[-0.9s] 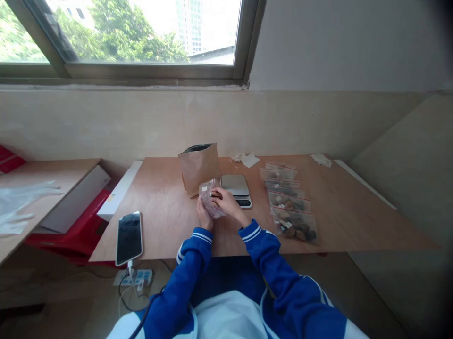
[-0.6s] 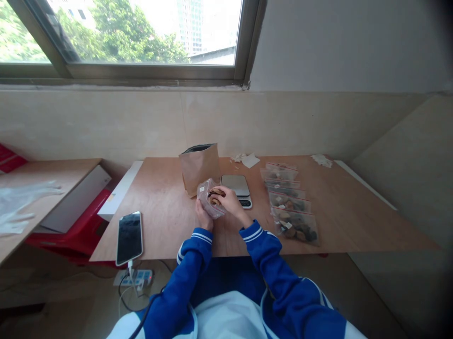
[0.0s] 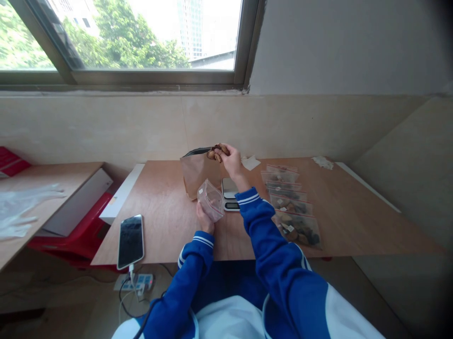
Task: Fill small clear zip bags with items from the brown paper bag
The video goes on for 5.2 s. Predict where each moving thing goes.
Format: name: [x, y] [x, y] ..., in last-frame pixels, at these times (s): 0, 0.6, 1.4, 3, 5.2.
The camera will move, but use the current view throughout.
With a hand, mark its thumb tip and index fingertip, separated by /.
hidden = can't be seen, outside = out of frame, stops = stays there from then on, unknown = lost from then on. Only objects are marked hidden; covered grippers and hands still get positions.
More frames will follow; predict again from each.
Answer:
small clear zip bag: [210, 201] [211, 201] [212, 201] hidden [204, 214]
bunch of brown dried pieces: [217, 153] [203, 149] hidden hidden hidden
right hand: [214, 149]/[215, 146] [200, 149]/[199, 146] [203, 158]/[205, 157] [211, 172]/[212, 165] [295, 219]/[294, 218]

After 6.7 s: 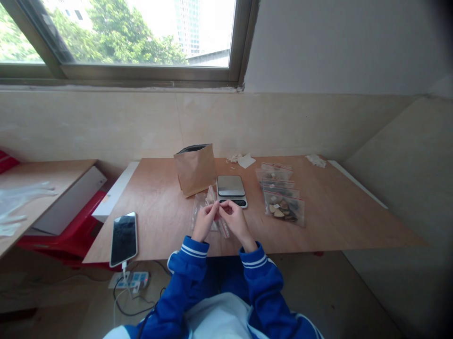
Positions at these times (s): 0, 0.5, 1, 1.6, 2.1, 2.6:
small clear zip bag with dried slices: [218, 212] [217, 211] [211, 200] [201, 198] [199, 200] hidden
left hand: [220, 202]/[220, 215] [216, 206]/[214, 217] [199, 199]/[213, 199] [194, 197]/[206, 196] [195, 199]/[201, 199] unknown
right hand: [216, 205]/[218, 210] [229, 199]/[231, 204] [226, 193]/[227, 195] [212, 201]/[201, 197] [195, 207]/[194, 197] [199, 202]/[197, 197]

